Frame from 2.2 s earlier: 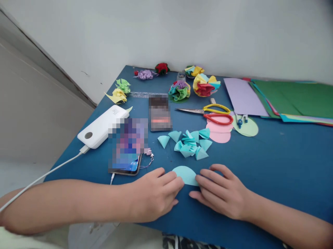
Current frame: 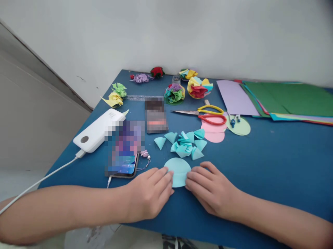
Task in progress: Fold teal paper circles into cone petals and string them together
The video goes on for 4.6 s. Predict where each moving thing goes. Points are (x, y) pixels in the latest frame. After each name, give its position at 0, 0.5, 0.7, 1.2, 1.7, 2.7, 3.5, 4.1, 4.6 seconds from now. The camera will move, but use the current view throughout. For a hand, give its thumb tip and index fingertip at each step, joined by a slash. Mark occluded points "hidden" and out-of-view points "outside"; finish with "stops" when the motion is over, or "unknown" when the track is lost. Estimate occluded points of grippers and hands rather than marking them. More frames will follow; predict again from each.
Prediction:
left hand: (172, 192)/(175, 183) (172, 197)/(179, 184) (172, 197)/(179, 183) (172, 195)/(178, 181) (174, 197)/(182, 183) (172, 201)/(179, 185) (174, 203)/(181, 188) (173, 203)/(176, 194) (166, 198)/(167, 188)
right hand: (194, 188)/(187, 186) (187, 180)/(186, 182) (187, 180)/(185, 181) (185, 175)/(186, 178) (188, 175)/(186, 177) (189, 183)/(183, 179) (188, 205)/(184, 183) (189, 199)/(184, 184) (187, 188)/(181, 170)

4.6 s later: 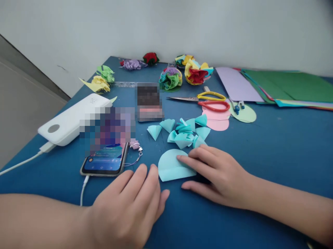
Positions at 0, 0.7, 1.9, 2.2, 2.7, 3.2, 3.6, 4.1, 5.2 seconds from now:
teal paper circle: (176, 165) (168, 207) (189, 172) (190, 173) (191, 172) (190, 176) (188, 187) (188, 169) (186, 172)
left hand: (163, 201)/(163, 188) (194, 225)/(189, 205) (190, 178)/(190, 177) (192, 178)/(193, 178) (195, 182)/(196, 169) (183, 168)/(192, 168) (193, 192)/(203, 192) (192, 179)/(187, 169) (181, 171)/(183, 175)
right hand: (189, 185)/(181, 163) (200, 220)/(188, 204) (202, 175)/(204, 157) (201, 175)/(198, 172) (211, 180)/(215, 172) (216, 187)/(206, 194) (194, 190)/(195, 170) (194, 174)/(204, 177) (196, 169)/(200, 175)

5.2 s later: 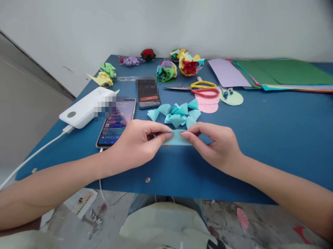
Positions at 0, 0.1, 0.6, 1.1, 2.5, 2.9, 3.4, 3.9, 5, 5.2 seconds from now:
teal paper circle: (177, 138) (177, 137) (179, 137) (177, 138) (172, 134) (136, 117) (126, 112) (121, 122) (178, 136) (177, 138)
left hand: (172, 135)/(174, 140) (173, 135)/(174, 142) (176, 137)/(171, 145) (180, 144)/(174, 151) (162, 121)/(145, 137) (187, 219)/(165, 213) (186, 193)/(171, 190) (183, 194)/(170, 188) (181, 140)/(186, 135) (175, 136)/(176, 138)
right hand: (185, 135)/(188, 140) (185, 135)/(189, 141) (187, 134)/(188, 141) (188, 136)/(188, 141) (183, 136)/(175, 141) (146, 124)/(146, 130) (137, 118)/(142, 124) (133, 127)/(141, 132) (192, 126)/(183, 130) (186, 125)/(176, 126)

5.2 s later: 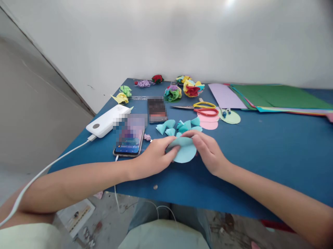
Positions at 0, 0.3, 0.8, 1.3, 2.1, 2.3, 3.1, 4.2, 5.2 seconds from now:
teal paper circle: (183, 149) (178, 141) (182, 140) (182, 134) (182, 138) (181, 137) (181, 140) (180, 142) (179, 136)
left hand: (181, 148)/(182, 150) (177, 137)/(176, 145) (179, 138)/(180, 141) (179, 134)/(177, 139) (182, 136)/(175, 148) (181, 133)/(178, 144) (183, 138)/(181, 138) (180, 135)/(179, 146) (178, 134)/(176, 147)
right hand: (190, 139)/(182, 139) (184, 141)/(179, 138) (192, 138)/(184, 133) (194, 134)/(191, 137) (188, 141)/(188, 145) (191, 139)/(184, 140) (192, 141)/(186, 134) (192, 140)/(185, 141) (188, 141)/(188, 150)

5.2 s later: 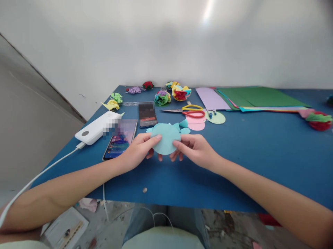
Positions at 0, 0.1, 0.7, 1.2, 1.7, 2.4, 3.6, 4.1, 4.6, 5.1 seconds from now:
teal paper circle: (165, 139) (168, 138) (168, 138) (168, 138) (170, 145) (170, 153) (165, 147) (171, 140) (172, 142) (172, 149)
left hand: (164, 136)/(164, 149) (163, 136)/(163, 148) (166, 138)/(171, 138) (165, 135)/(163, 131) (168, 142)/(167, 140) (170, 147)/(171, 148) (167, 144)/(168, 136) (172, 148)/(167, 129) (166, 142)/(166, 144) (171, 144)/(171, 149)
right hand: (174, 143)/(175, 152) (176, 141)/(178, 150) (177, 140)/(171, 141) (184, 146)/(170, 145) (179, 142)/(175, 143) (176, 149)/(175, 153) (169, 163)/(167, 148) (181, 140)/(179, 153) (182, 138)/(176, 134) (183, 141)/(174, 140)

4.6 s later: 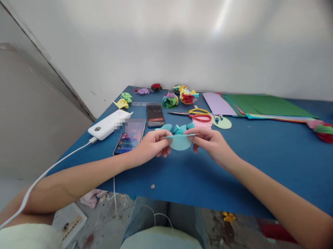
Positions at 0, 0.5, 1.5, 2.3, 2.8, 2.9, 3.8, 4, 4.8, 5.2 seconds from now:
teal paper circle: (180, 142) (180, 148) (178, 151) (177, 157) (177, 159) (177, 159) (181, 149) stops
left hand: (175, 141)/(174, 143) (180, 143)/(179, 148) (181, 146)/(178, 150) (180, 148)/(175, 157) (180, 151)/(175, 160) (181, 150)/(176, 160) (175, 151)/(183, 149) (172, 151)/(184, 147) (172, 153)/(180, 154) (177, 149)/(178, 152)
right hand: (190, 138)/(185, 134) (191, 141)/(183, 140) (188, 153)/(181, 148) (187, 157)/(178, 151) (189, 160)/(178, 154) (188, 159)/(178, 153) (185, 153)/(180, 144) (184, 147)/(180, 143) stops

